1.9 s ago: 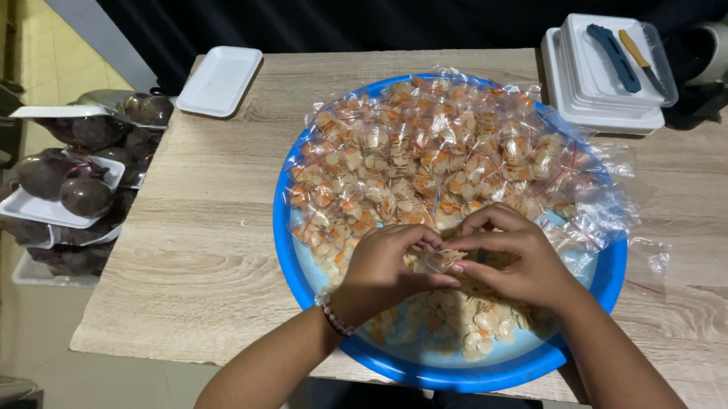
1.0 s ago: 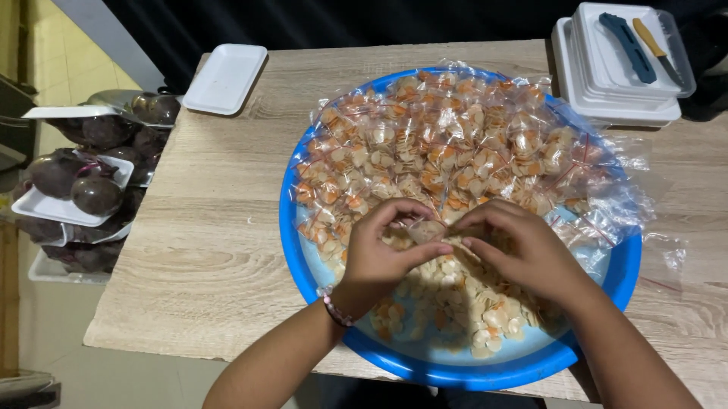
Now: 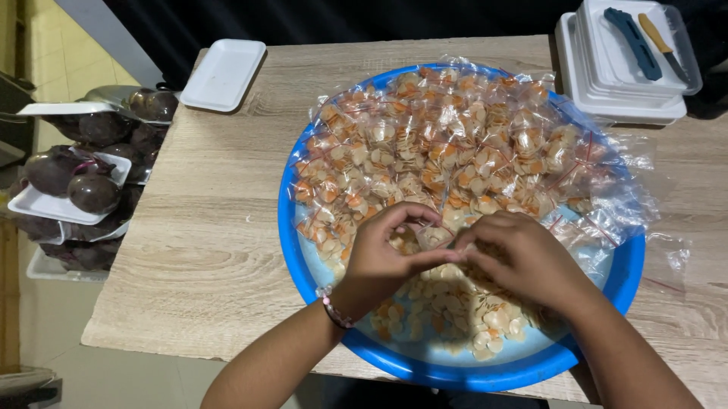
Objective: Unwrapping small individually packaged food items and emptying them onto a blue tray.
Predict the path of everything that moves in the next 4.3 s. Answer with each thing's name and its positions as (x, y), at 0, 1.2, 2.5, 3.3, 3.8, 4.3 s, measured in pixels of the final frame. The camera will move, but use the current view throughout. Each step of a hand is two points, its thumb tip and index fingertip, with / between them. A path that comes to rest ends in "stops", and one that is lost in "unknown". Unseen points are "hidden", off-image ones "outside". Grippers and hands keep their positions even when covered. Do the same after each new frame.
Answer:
small clear plastic bag: (428, 236) (439, 263) (429, 242) (441, 258) (435, 250) (430, 241)
left hand: (461, 260)/(439, 221) (468, 291)/(452, 253) (460, 266)/(442, 226) (465, 291)/(456, 253) (458, 275)/(445, 241) (459, 263)/(440, 227)
right hand: (464, 260)/(456, 252) (465, 262)/(460, 250) (460, 306)/(442, 275) (476, 256)/(476, 248) (479, 244)/(469, 237) (453, 309)/(441, 299)

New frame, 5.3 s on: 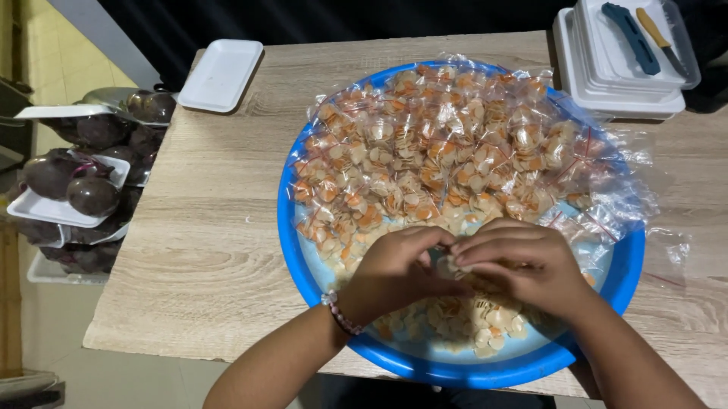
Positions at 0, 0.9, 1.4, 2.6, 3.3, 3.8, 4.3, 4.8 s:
small clear plastic bag: (444, 266) (439, 259) (438, 251) (436, 247) (440, 258) (442, 260) (441, 261) (426, 234)
left hand: (469, 290)/(458, 255) (462, 279)/(455, 248) (461, 276)/(457, 239) (461, 267)/(451, 232) (464, 282)/(458, 249) (464, 284)/(456, 255) (459, 283)/(455, 255) (455, 258)/(445, 222)
right hand: (469, 266)/(459, 261) (454, 272)/(449, 268) (473, 264)/(463, 246) (463, 272)/(459, 270) (468, 253)/(465, 245) (462, 258)/(457, 255) (459, 268)/(455, 270) (494, 235)/(479, 232)

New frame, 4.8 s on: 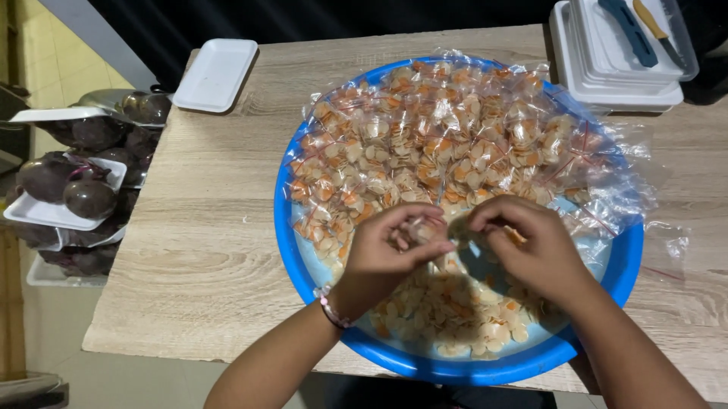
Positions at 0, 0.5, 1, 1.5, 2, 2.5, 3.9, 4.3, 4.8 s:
small clear plastic bag: (422, 232) (426, 235) (419, 232) (422, 234) (435, 253) (437, 254) (429, 237) (406, 218) (366, 185)
heap of loose cream and orange chips: (452, 307) (443, 315) (450, 317) (453, 316) (453, 316) (453, 316) (453, 316) (453, 316) (426, 309)
left hand: (452, 255)/(441, 219) (456, 262)/(445, 216) (453, 247)/(439, 210) (451, 251)/(441, 222) (459, 273)/(451, 239) (458, 270)/(453, 240) (457, 259)/(444, 214) (441, 236)/(422, 193) (395, 196)/(381, 160)
right hand: (491, 232)/(476, 228) (448, 311)/(441, 301) (455, 290)/(442, 275) (480, 230)/(483, 211) (463, 244)/(461, 225) (462, 247)/(455, 232) (472, 238)/(460, 222) (448, 263)/(434, 242) (427, 300)/(399, 271)

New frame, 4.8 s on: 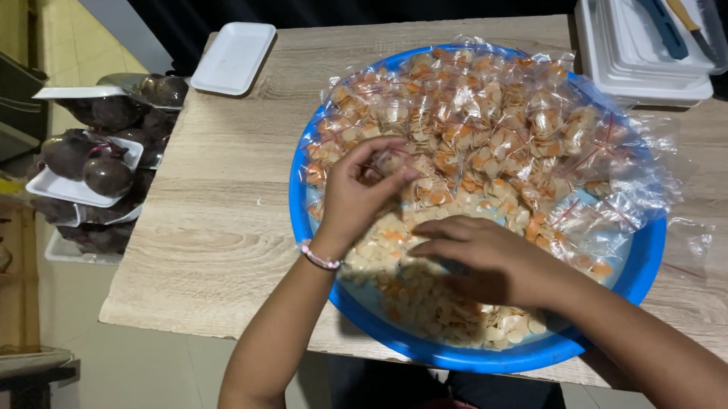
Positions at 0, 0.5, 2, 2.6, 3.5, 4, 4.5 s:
small clear plastic bag: (386, 165) (384, 164) (399, 173) (404, 177) (404, 178) (410, 182) (436, 178)
heap of loose cream and orange chips: (441, 290) (446, 310) (465, 243) (461, 238) (466, 238) (453, 244) (464, 240)
left hand: (415, 177)/(402, 140) (414, 177)/(399, 143) (425, 186)/(420, 160) (428, 192)/(423, 162) (429, 194)/(425, 165) (432, 197)/(428, 168) (464, 194)/(460, 162)
right hand: (442, 283)/(415, 254) (366, 299)/(340, 274) (531, 333)/(517, 348) (508, 287)/(460, 280) (538, 297)/(514, 308) (496, 212)/(469, 213) (510, 230)/(494, 223)

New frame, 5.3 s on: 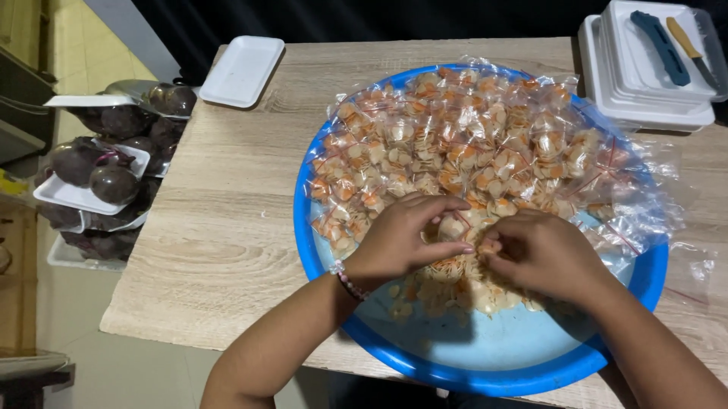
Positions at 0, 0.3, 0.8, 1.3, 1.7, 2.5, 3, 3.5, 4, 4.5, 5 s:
small clear plastic bag: (450, 228) (456, 243) (460, 259) (460, 255) (453, 253) (453, 252) (370, 228) (354, 230) (347, 224) stops
small clear plastic bag: hidden hidden hidden hidden hidden hidden hidden hidden hidden (583, 156) (470, 189)
left hand: (468, 253)/(470, 208) (471, 266)/(480, 229) (472, 278)/(484, 233) (476, 281)/(484, 239) (474, 279)/(463, 246) (462, 248)/(450, 244) (371, 222)/(371, 212) (348, 213)/(341, 214) (454, 253)/(442, 242) (463, 253)/(452, 244) (467, 239)/(459, 200)
right hand: (487, 257)/(484, 251) (499, 245)/(499, 228) (484, 259)/(481, 242) (481, 255)/(478, 241) (471, 270)/(462, 256) (484, 253)/(468, 235) (495, 236)/(480, 220) (545, 173)/(546, 145) (541, 173)/(558, 135) (543, 168)/(561, 136) (501, 220)/(489, 199)

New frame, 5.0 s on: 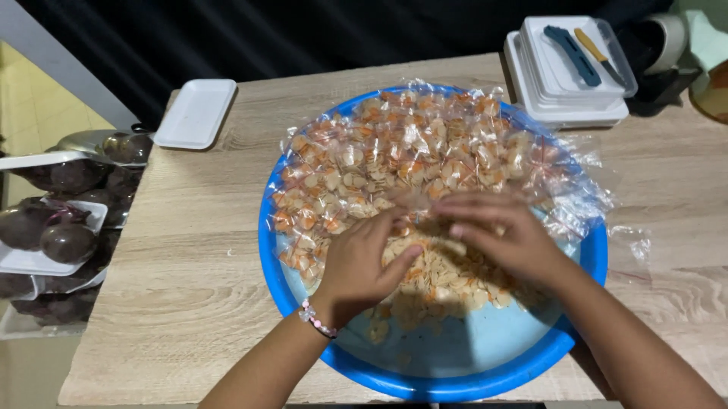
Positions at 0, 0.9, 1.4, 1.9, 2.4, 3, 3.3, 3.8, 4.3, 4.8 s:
small clear plastic bag: (419, 206) (418, 246) (412, 265) (412, 267) (424, 267) (413, 265) (416, 268) (420, 269) (419, 270) (411, 255)
left hand: (420, 254)/(409, 218) (416, 250)/(419, 242) (424, 287)/(424, 253) (427, 283)/(425, 247) (432, 271)/(436, 256) (429, 273)/(420, 261) (441, 292)/(439, 253) (441, 295)/(441, 253) (439, 294)/(431, 256) (427, 271)/(416, 241)
right hand: (451, 232)/(437, 213) (442, 258)/(422, 247) (423, 288)/(419, 277) (423, 284)/(428, 278) (435, 266)/(431, 261) (432, 275)/(431, 266) (438, 268)/(431, 265) (435, 277)/(439, 271) (432, 283)/(431, 271) (446, 268)/(433, 257)

